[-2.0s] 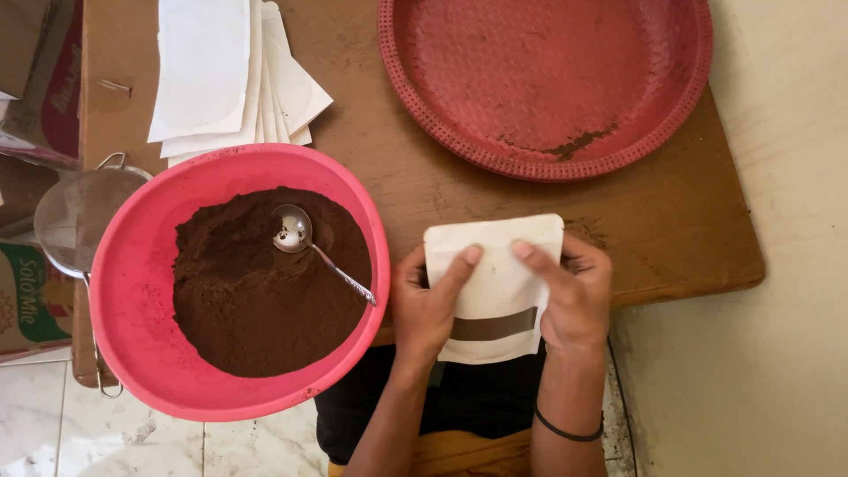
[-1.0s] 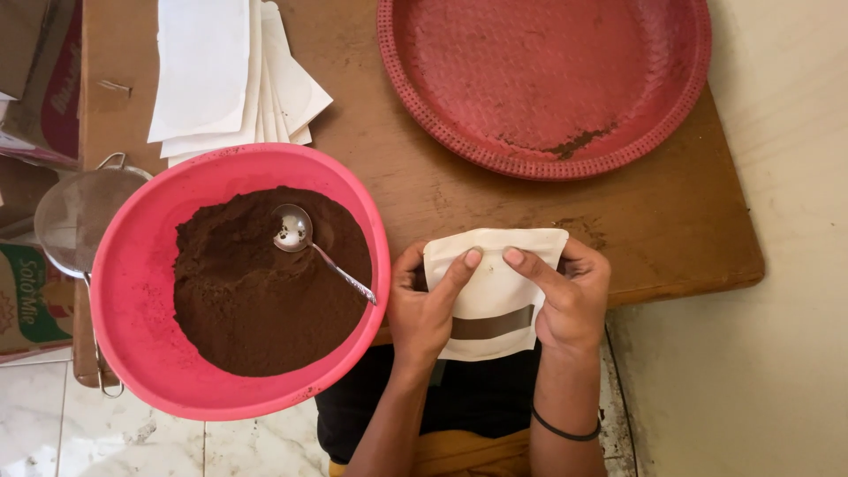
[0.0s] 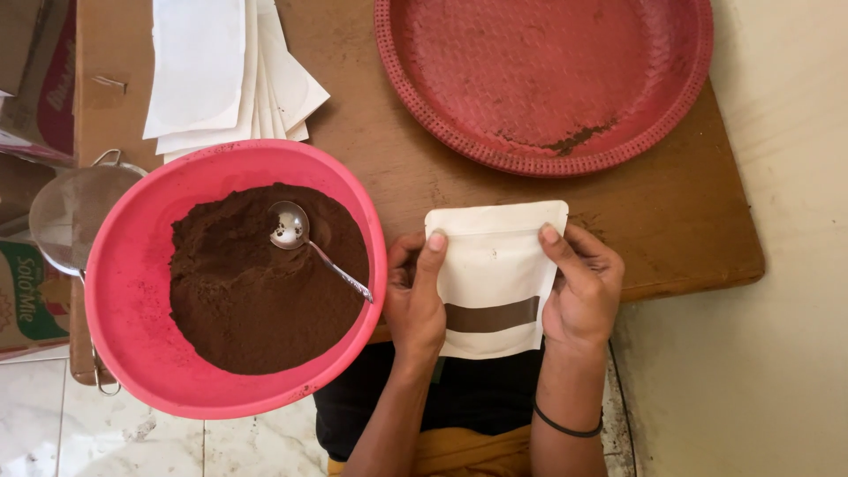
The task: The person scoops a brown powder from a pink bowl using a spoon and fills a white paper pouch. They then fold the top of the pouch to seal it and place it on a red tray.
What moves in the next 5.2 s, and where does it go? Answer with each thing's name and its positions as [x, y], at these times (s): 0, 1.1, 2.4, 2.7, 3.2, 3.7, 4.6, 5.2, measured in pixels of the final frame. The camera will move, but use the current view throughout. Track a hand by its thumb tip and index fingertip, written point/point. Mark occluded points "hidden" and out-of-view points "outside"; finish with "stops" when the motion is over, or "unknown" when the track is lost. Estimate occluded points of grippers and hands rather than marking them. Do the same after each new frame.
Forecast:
white paper pouch with window: [493, 278] [482, 241] [500, 181] [491, 177] [444, 155] [463, 153] [481, 181] [489, 178]
left hand: [438, 237]/[439, 240] [495, 249]/[474, 253] [498, 255]/[478, 255] [433, 242]/[448, 283] [450, 244]/[448, 242] [415, 251]/[442, 255] [449, 250]/[470, 212] [491, 262]/[487, 255]
right hand: [545, 232]/[545, 229] [487, 254]/[503, 236] [486, 237]/[499, 241] [546, 226]/[525, 259] [502, 246]/[513, 233] [535, 244]/[538, 211] [493, 271]/[517, 209] [581, 236]/[623, 194]

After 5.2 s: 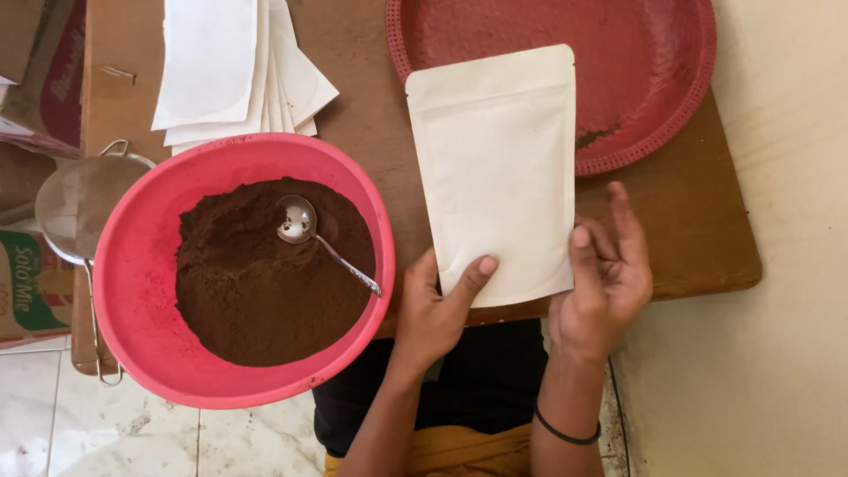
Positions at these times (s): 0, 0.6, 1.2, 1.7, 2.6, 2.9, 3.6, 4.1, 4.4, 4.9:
white paper pouch with window: [497, 175] [495, 174] [476, 150] [509, 160] [533, 216] [526, 210] [515, 227] [496, 247] [496, 264] [490, 285]
left hand: [498, 257]/[494, 251] [430, 250]/[458, 287] [503, 263]/[469, 237] [461, 252]/[480, 273] [516, 292]/[488, 285] [488, 267]/[474, 294] [476, 257]/[479, 293] [512, 263]/[491, 270] [488, 246]/[481, 279] [467, 245]/[468, 288]
right hand: [586, 234]/[628, 194] [561, 228]/[544, 242] [499, 260]/[522, 233] [505, 258]/[532, 221] [511, 281]/[520, 260] [551, 253]/[535, 254] [503, 262]/[524, 235] [508, 261]/[523, 242] [522, 249]/[527, 249] [536, 246]/[533, 265]

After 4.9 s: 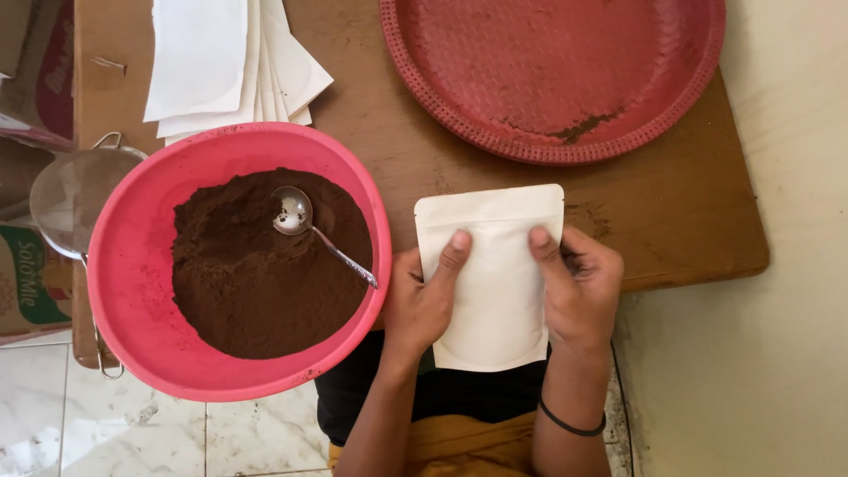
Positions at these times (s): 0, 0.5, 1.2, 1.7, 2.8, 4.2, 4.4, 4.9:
white paper pouch with window: [490, 277] [492, 297] [496, 295] [501, 292] [503, 287] [575, 261] [572, 282] [489, 266]
left hand: [467, 235]/[468, 280] [505, 242]/[479, 265] [499, 260]/[487, 265] [501, 259]/[486, 257] [502, 254]/[483, 260] [543, 308]/[497, 206] [579, 399]/[465, 205] [430, 255]/[492, 236]
right hand: [537, 236]/[534, 256] [500, 248]/[514, 258] [506, 264]/[517, 262] [517, 258]/[530, 255] [549, 243]/[548, 237] [670, 252]/[663, 300] [716, 315]/[674, 242] [541, 281]/[571, 228]

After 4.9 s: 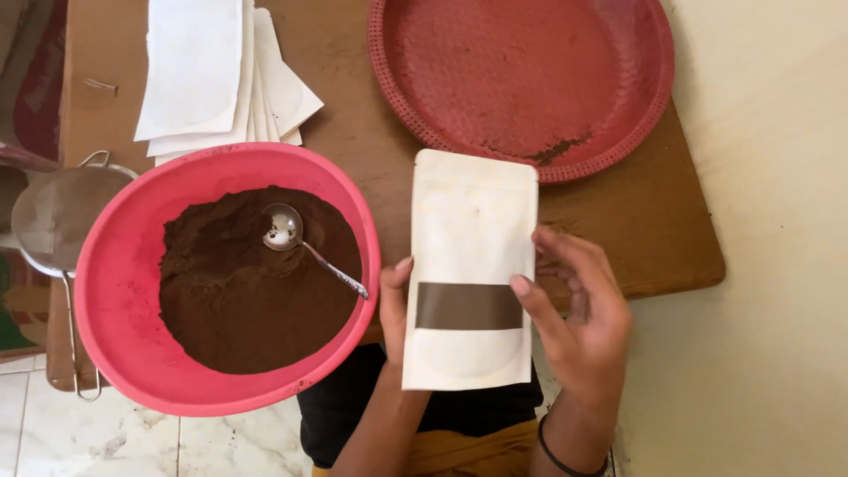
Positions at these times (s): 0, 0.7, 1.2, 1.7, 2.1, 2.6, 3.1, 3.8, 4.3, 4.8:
white paper pouch with window: [472, 270] [539, 214] [433, 93] [411, 93] [394, 92] [440, 84] [495, 88] [538, 25] [530, 32] outside
round red woven tray: [521, 58] [521, 58] [521, 58] [521, 58] [521, 58] [556, 49] [568, 117] [542, 128] stops
left hand: [416, 262]/[473, 243] [513, 289]/[505, 261] [419, 178]/[401, 140] [429, 155]/[404, 117] [419, 149]/[376, 104] [435, 149]/[404, 109] [478, 157]/[460, 112] [491, 72]/[499, 42] [513, 65]/[474, 8] [548, 248]/[558, 223]
right hand: [520, 283]/[544, 234] [602, 223]/[591, 213] [597, 208]/[601, 193] [597, 197]/[597, 190] [585, 183]/[588, 171] [546, 196]/[557, 168] [572, 246]/[584, 233] [574, 74]/[586, 66] [570, 70]/[579, 61] [620, 244]/[651, 216]

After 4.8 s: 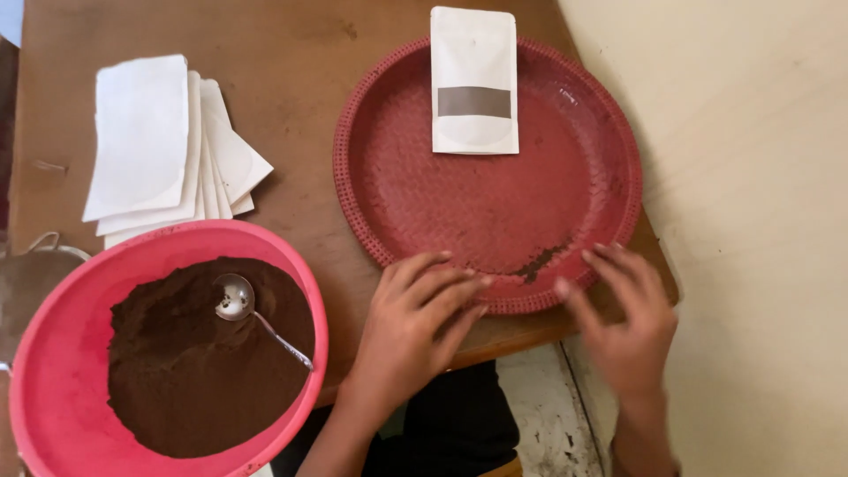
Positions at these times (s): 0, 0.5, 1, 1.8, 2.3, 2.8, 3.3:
round red woven tray: [486, 174] [488, 160] [483, 88] [472, 85] stops
pink bowl of brown powder: [168, 360] [168, 360] [168, 360] [168, 360] [177, 360] [327, 317] [362, 313]
left hand: [483, 305]/[487, 283] [451, 309]/[454, 277] [466, 252]/[454, 195] [354, 423]/[320, 357] outside [146, 350]/[122, 293] [97, 248]/[70, 211]
right hand: [560, 289]/[586, 258] [507, 299]/[537, 266] [499, 213]/[530, 185] [332, 237]/[336, 193] [213, 250]/[218, 233] [361, 216]/[361, 191] [195, 212]/[217, 188]

